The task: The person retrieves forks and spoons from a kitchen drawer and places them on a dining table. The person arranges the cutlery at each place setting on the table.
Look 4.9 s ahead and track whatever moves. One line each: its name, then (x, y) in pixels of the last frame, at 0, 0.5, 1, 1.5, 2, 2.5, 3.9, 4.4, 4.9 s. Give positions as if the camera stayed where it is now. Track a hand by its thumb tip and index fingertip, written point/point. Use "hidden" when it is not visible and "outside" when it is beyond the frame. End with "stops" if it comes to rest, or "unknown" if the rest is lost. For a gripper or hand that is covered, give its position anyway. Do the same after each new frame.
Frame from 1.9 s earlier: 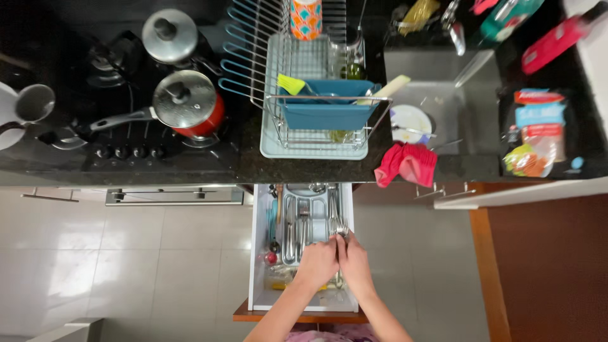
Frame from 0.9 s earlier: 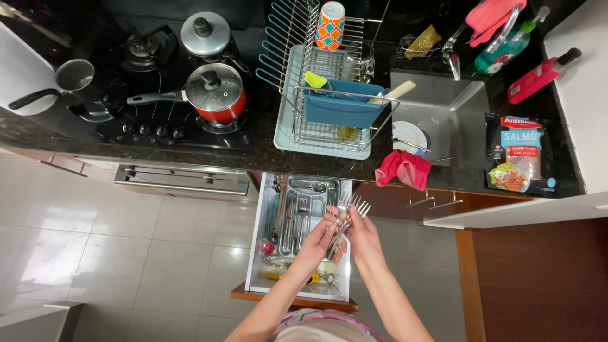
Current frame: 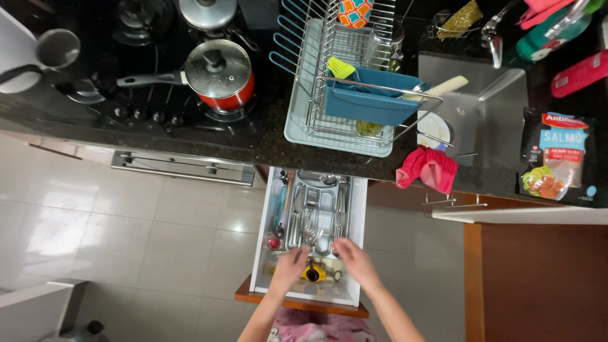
white cutlery drawer with wooden front: (310, 239) (310, 239) (310, 239) (310, 239) (310, 239) (310, 239) (310, 239) (310, 239) (308, 221)
bunch of silver forks and spoons: (304, 246) (297, 239) (310, 257) (311, 259) (306, 255) (304, 242) (293, 258) (291, 258) (295, 231)
left hand: (307, 248)/(302, 262) (299, 245)/(300, 255) (315, 264)/(310, 269) (316, 264)/(311, 269) (312, 261)/(311, 265) (310, 249)/(307, 254) (293, 270)/(287, 278) (291, 271)/(286, 276) (297, 242)/(290, 249)
right hand: (336, 244)/(332, 241) (342, 217)/(343, 210) (348, 199)/(343, 202) (349, 201)/(344, 200) (334, 210)/(340, 211) (310, 246)/(310, 248) (345, 203)/(341, 206) (330, 210)/(338, 212) (322, 239)/(321, 245)

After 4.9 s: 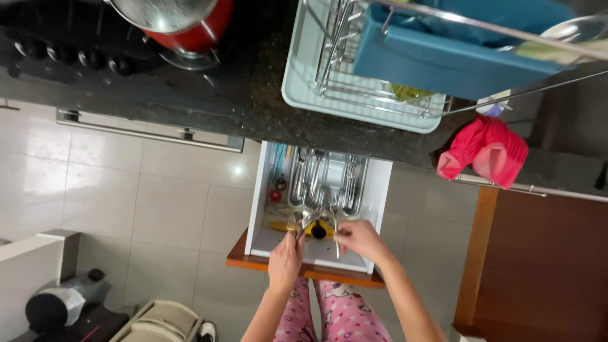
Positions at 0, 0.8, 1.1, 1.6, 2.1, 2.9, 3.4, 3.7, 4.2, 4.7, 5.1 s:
white cutlery drawer with wooden front: (317, 209) (328, 180) (328, 180) (328, 180) (328, 180) hidden hidden hidden hidden hidden hidden
bunch of silver forks and spoons: (302, 224) (295, 207) (326, 254) (428, 298) (565, 340) outside outside outside outside outside outside
small silver fork: (335, 226) (358, 226) (376, 270) (475, 334) outside hidden hidden hidden hidden hidden hidden
left hand: (304, 238)/(295, 246) (297, 228)/(306, 223) (325, 283)/(331, 277) (422, 329)/(430, 313) outside outside outside outside outside outside outside
right hand: (335, 237)/(334, 245) (347, 256)/(343, 247) (358, 283)/(357, 296) (439, 340)/(439, 331) outside outside outside outside outside outside outside

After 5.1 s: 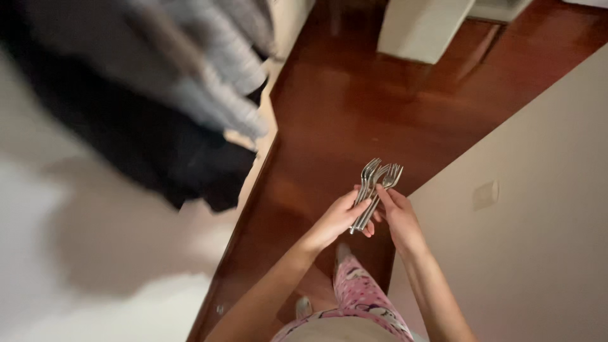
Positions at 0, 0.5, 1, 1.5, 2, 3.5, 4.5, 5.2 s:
bunch of silver forks and spoons: (370, 192) (392, 76) (390, 13) outside outside outside outside outside
left hand: (370, 200)/(376, 196) (393, 85)/(400, 89) (390, 14)/(395, 19) outside outside outside outside outside
right hand: (374, 185)/(368, 193) (390, 68)/(389, 73) (391, 7)/(385, 13) outside outside outside outside outside

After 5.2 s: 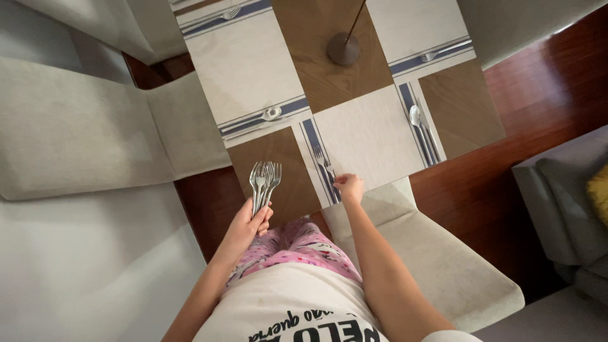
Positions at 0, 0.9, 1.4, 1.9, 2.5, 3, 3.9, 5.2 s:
bunch of silver forks and spoons: (262, 187) (265, 186) (265, 185) (262, 175) (240, 177) (155, 182) (110, 131) (148, 65)
small silver fork: hidden hidden hidden hidden (252, 170) (185, 176) (112, 138) (215, 34)
left hand: (265, 209)/(270, 203) (270, 207)/(273, 202) (270, 206)/(274, 201) (269, 195)/(273, 189) (249, 196)/(253, 199) (163, 201)/(171, 203) (116, 146)/(122, 156) (149, 72)/(153, 86)
right hand: (334, 186)/(337, 179) (337, 186)/(339, 179) (337, 184)/(341, 177) (331, 157)/(332, 153) (242, 194)/(242, 188) (172, 191)/(174, 190) (117, 149)/(106, 143) (214, 45)/(204, 37)

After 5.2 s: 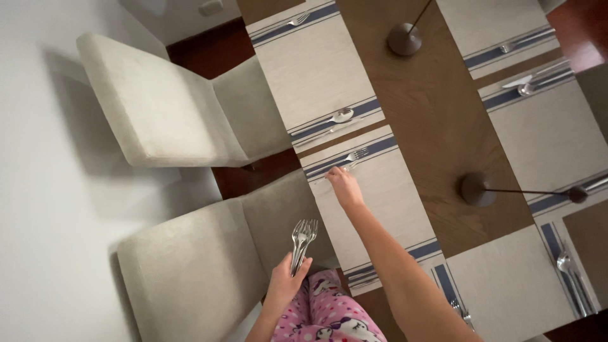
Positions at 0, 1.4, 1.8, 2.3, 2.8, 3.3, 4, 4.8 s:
bunch of silver forks and spoons: (301, 244) (301, 238) (301, 239) (300, 240) (294, 230) (341, 233) outside outside
left hand: (309, 260)/(306, 265) (310, 252)/(307, 260) (311, 254)/(307, 260) (308, 255)/(306, 261) (296, 246)/(300, 254) (335, 251)/(335, 256) outside outside
right hand: (337, 183)/(326, 175) (338, 174)/(323, 162) (340, 181)/(326, 171) (338, 177)/(327, 170) (326, 206)/(325, 202) (339, 256)/(330, 250) outside outside

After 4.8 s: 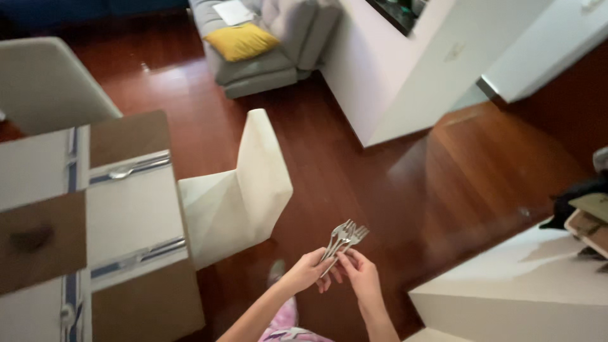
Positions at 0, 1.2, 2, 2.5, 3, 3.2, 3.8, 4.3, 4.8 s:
bunch of silver forks and spoons: (340, 245) (318, 68) (228, 20) (169, 45) (146, 59) (120, 67) (91, 98) (88, 101) (83, 102)
small silver fork: (348, 247) (379, 62) (277, 16) (214, 9) (124, 6) (104, 17) (40, 59) (57, 140) (69, 146)
left hand: (334, 258)/(336, 263) (323, 75)/(327, 84) (235, 20)/(245, 29) (177, 44)/(187, 43) (155, 54)/(162, 51) (128, 62)/(135, 59) (97, 92)/(105, 86) (92, 92)/(97, 83) (86, 92)/(89, 83)
right hand: (338, 255)/(335, 249) (384, 62)/(378, 67) (283, 15)/(278, 20) (219, 8)/(216, 12) (133, 4)/(128, 7) (109, 14)/(108, 20) (42, 56)/(39, 61) (60, 134)/(57, 136) (70, 143)/(66, 146)

